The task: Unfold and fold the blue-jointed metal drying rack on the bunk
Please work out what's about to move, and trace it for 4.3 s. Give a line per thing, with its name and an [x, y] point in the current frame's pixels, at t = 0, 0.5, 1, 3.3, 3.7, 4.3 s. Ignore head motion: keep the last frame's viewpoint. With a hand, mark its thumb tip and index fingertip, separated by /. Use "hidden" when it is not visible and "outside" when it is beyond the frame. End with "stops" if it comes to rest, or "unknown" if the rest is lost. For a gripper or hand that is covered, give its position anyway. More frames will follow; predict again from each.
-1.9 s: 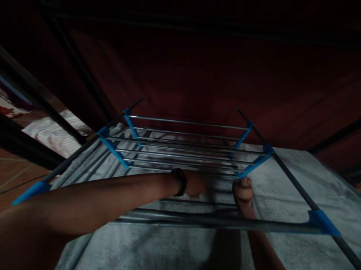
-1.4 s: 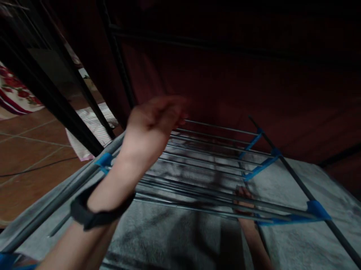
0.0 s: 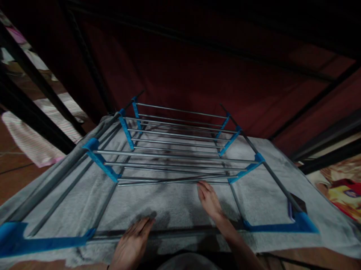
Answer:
metal drying rack with blue joints: [174, 161] [174, 161] [174, 161] [189, 160] [181, 168] [176, 170]
left hand: [138, 233]/[154, 220] [143, 234]/[157, 220] [145, 230]/[157, 217] unknown
right hand: [201, 190]/[195, 185] [189, 174]/[187, 174] [191, 178]/[185, 177] [199, 234]/[196, 214] [208, 234]/[196, 219] [212, 245]/[196, 230]

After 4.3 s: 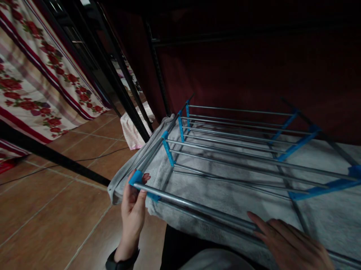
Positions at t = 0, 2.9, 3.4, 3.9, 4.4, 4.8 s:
metal drying rack with blue joints: [226, 164] [263, 152] [255, 155] stops
right hand: [269, 243]/[248, 221] outside outside outside outside outside

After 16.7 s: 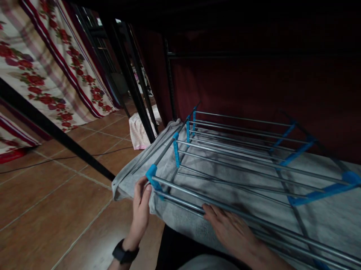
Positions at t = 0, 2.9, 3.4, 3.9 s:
metal drying rack with blue joints: [228, 165] [240, 160] [248, 158] [234, 163]
right hand: [212, 219]/[203, 208] [214, 211]/[211, 195] outside outside

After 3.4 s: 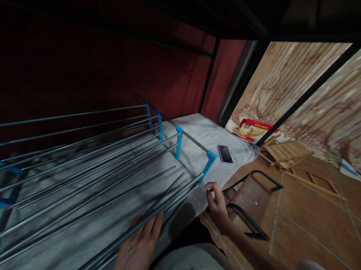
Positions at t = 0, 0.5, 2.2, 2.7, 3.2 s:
metal drying rack with blue joints: [116, 167] [107, 182] hidden hidden [109, 178]
loose thin metal rod: [153, 207] [153, 207] [141, 224] [126, 214] [130, 202]
left hand: [142, 234]/[163, 212] outside unknown
right hand: [210, 193]/[206, 189] [206, 202]/[204, 195] [153, 223]/[141, 225] [147, 201]/[139, 206] [140, 198]/[133, 200]

